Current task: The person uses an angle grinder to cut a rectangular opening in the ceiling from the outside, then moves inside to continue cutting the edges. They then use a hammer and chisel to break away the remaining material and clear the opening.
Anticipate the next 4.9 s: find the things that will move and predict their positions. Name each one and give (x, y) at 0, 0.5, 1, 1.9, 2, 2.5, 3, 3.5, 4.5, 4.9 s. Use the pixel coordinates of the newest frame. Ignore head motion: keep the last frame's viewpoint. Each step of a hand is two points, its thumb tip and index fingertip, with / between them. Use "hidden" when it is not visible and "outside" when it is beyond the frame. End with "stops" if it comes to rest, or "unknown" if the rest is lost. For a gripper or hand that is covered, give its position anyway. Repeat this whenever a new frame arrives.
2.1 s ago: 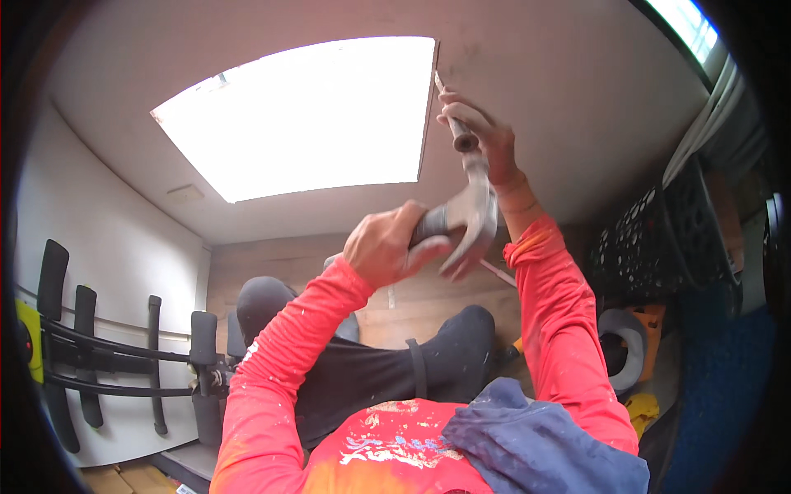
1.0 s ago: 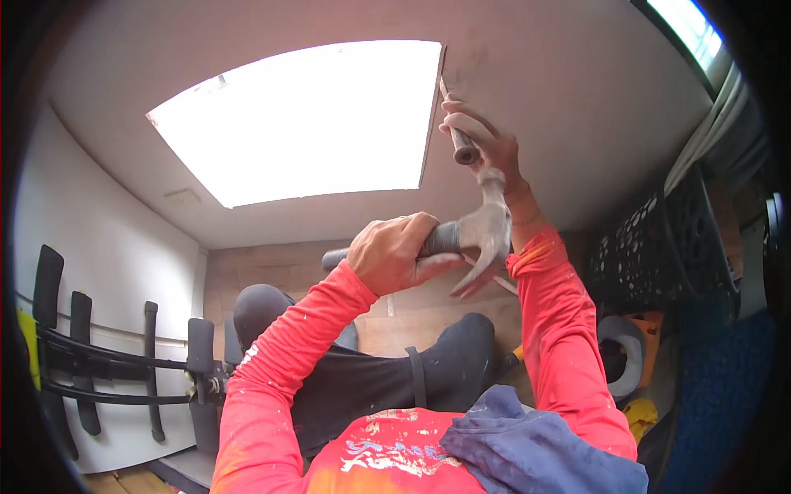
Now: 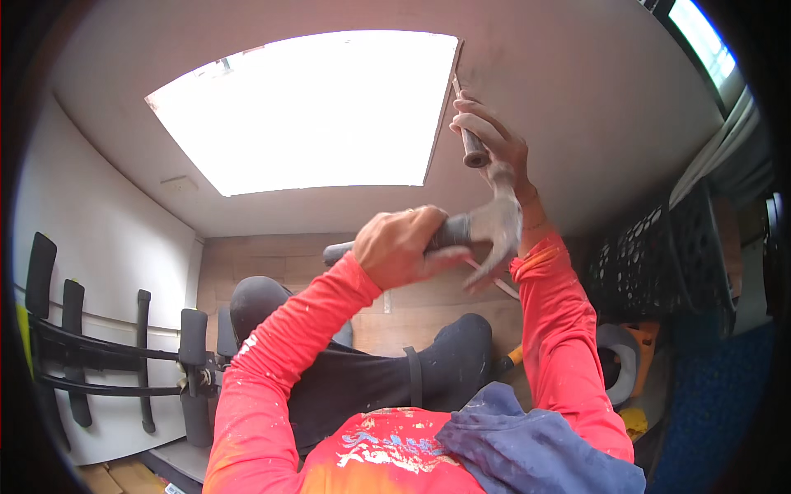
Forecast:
claw hammer: (452, 230) (447, 249) (413, 269) (423, 256) (419, 244) (422, 247) (414, 248) (369, 206) (398, 304) (398, 304)
steel chisel: (467, 126) (466, 128) (484, 173) (445, 162) (445, 162) (444, 161) (445, 159) (451, 163) (447, 177) (456, 173)
long wall fragment: hidden hidden hidden hidden hidden hidden hidden hidden (450, 76) (436, 61)
left hand: (462, 262)/(440, 226) (454, 275)/(434, 235) (427, 299)/(410, 254) (429, 276)/(414, 244) (427, 274)/(413, 242) (428, 272)/(412, 241) (424, 265)/(409, 238) (378, 218)/(360, 219) (453, 97)/(424, 79) (440, 70)/(441, 73)
right hand: (459, 141)/(457, 119) (456, 138)/(455, 124) (478, 202)/(478, 181) (452, 177)/(444, 152) (452, 178)/(444, 153) (450, 178)/(442, 157) (445, 178)/(444, 161) (447, 177)/(447, 168) (437, 176)/(436, 165) (449, 180)/(447, 163)

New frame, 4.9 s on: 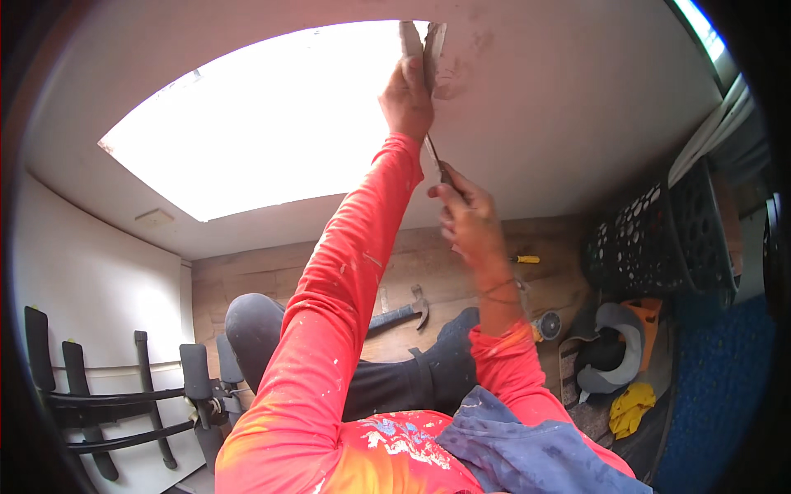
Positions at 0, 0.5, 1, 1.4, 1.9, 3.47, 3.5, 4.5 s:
claw hammer: (397, 315) (397, 315) (397, 315) (397, 315) (388, 316) (354, 281) (356, 281) (399, 298)
steel chisel: (445, 175) (468, 235) (478, 267) (494, 288) (454, 268) (436, 198) (435, 196) (429, 193)
long wall fragment: (412, 49) (399, 52) (324, 145) (383, 274) (373, 269) stops
left hand: (417, 60)/(418, 61) (402, 54)/(405, 72) (345, 154)/(351, 163) (377, 279)/(371, 277) (389, 315)/(384, 314) (397, 301)/(392, 271) (398, 301)/(392, 270) (406, 322)/(406, 292)
right hand: (438, 186)/(434, 164) (476, 252)/(468, 232) (483, 281)/(479, 267) (498, 292)/(494, 286) (456, 282)/(449, 268) (428, 220)/(430, 201) (428, 222)/(429, 203) (434, 205)/(422, 190)

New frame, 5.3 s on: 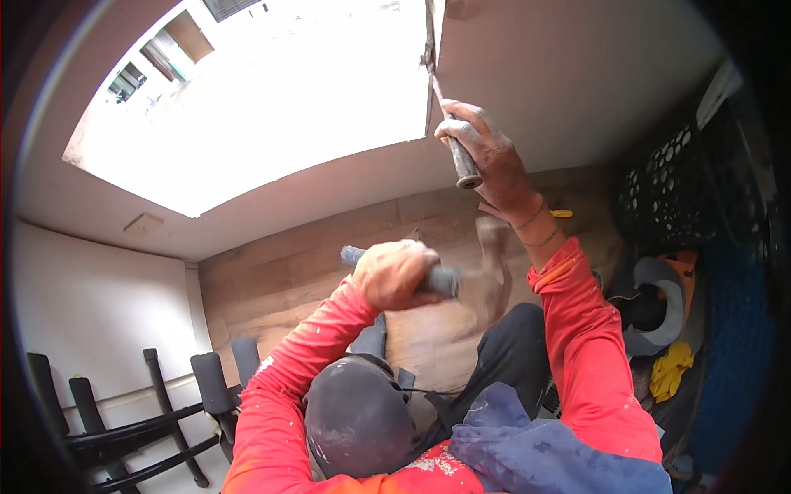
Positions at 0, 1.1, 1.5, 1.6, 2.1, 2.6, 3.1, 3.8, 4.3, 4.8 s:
claw hammer: (438, 279) (423, 296) (424, 269) (423, 297) (430, 297) (390, 289) (372, 300) (384, 305) stops
steel chisel: (451, 131) (444, 161) (446, 160) (445, 158) (445, 152) (464, 157) (510, 272) (508, 271) (523, 280) (521, 280)
small oblong wall fragment: hidden hidden hidden hidden hidden hidden (428, 67) (433, 59) (425, 61) (429, 219)
left hand: (446, 278)/(432, 247) (425, 304)/(413, 273) (428, 287)/(422, 258) (429, 281)/(418, 252) (437, 295)/(427, 264) (401, 303)/(383, 291) (414, 287)/(406, 262) (434, 61)/(430, 66) (423, 58)/(427, 59) (430, 218)/(413, 217)
right hand: (454, 146)/(444, 131) (432, 165)/(436, 151) (434, 160)/(437, 151) (433, 160)/(436, 150) (435, 154)/(436, 142) (461, 169)/(461, 163) (504, 276)/(506, 271) (501, 276)/(504, 272) (516, 284)/(519, 280) (515, 283)/(518, 279)

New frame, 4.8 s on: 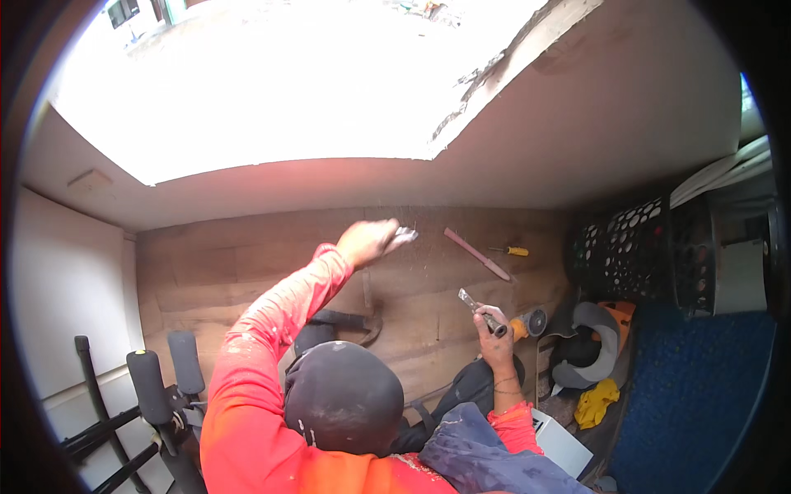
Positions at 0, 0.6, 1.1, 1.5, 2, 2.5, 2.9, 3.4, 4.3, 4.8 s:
claw hammer: (345, 321) (345, 321) (345, 321) (331, 316) (328, 321) (401, 358) (571, 399) (547, 421) (466, 364) (402, 419)
steel chisel: (482, 314) (473, 302) (470, 303) (522, 245) (626, 73) (618, 68) (623, 57) (612, 63) (601, 62) (588, 50)
small oblong wall fragment: (400, 237) (416, 266) stops
small triangular wall fragment: hidden (488, 64) (396, 168) (350, 295) (350, 295) hidden hidden hidden hidden hidden
left hand: (406, 238)/(387, 233) (507, 71)/(472, 54) (399, 181)/(396, 174) (350, 312)/(337, 292) (342, 329)/(328, 314) (451, 262)/(424, 207) (545, 321)/(503, 240) (525, 338)/(494, 264) (488, 332)/(459, 252) (462, 325)/(434, 241)
right hand: (476, 316)/(479, 312) (465, 303)/(468, 301) (463, 304)/(465, 301) (511, 256)/(520, 245) (592, 53)/(615, 45) (592, 64)/(613, 36) (591, 45)/(614, 29) (589, 45)/(603, 28) (570, 58)/(587, 29) (562, 41)/(578, 18)

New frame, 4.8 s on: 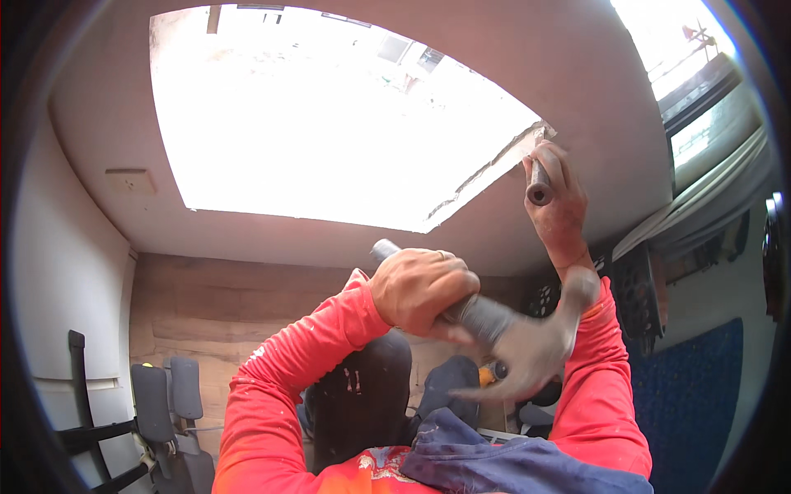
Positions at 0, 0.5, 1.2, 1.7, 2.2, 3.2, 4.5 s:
claw hammer: (482, 319) (476, 266) (489, 332) (495, 312) (483, 333) (481, 257) (498, 324)
steel chisel: (540, 170) (539, 177) (537, 175) (537, 176) (535, 173) (528, 180) (526, 186)
left hand: (473, 320)/(458, 275) (470, 301)/(449, 263) (482, 296)/(458, 264) (478, 334)/(468, 287) (483, 302)/(461, 264) (481, 291)/(454, 256) (482, 341)/(460, 299)
right hand: (527, 164)/(538, 153) (525, 168)/(535, 159) (526, 168)/(535, 157) (524, 174)/(534, 164) (523, 171)/(531, 160) (514, 175)/(523, 166) (512, 182)/(521, 171)

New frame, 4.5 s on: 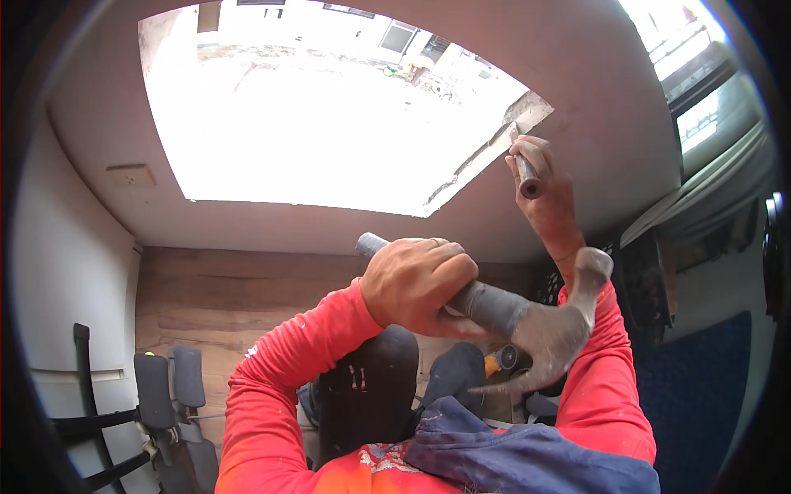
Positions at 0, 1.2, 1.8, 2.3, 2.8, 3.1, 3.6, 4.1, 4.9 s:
claw hammer: (488, 305) (447, 282) (458, 314) (458, 276) (462, 310) (451, 272) (429, 227) (415, 269) (426, 219)
steel chisel: (524, 164) (513, 177) (508, 178) (507, 167) (496, 179) (498, 178) (489, 170) (487, 188) (473, 184)
left hand: (477, 326)/(453, 280) (458, 299)/(425, 270) (461, 313)/(438, 264) (455, 306)/(435, 265) (451, 326)/(431, 284) (443, 305)/(421, 263) (437, 268)/(408, 248) (416, 294)/(395, 264) (419, 254)/(406, 245)
right hand: (510, 160)/(517, 149) (499, 167)/(505, 153) (499, 174)/(502, 160) (496, 170)/(501, 155) (488, 176)/(491, 164) (490, 175)/(492, 163) (487, 176)/(486, 157) (476, 191)/(482, 180) (461, 197)/(473, 195)

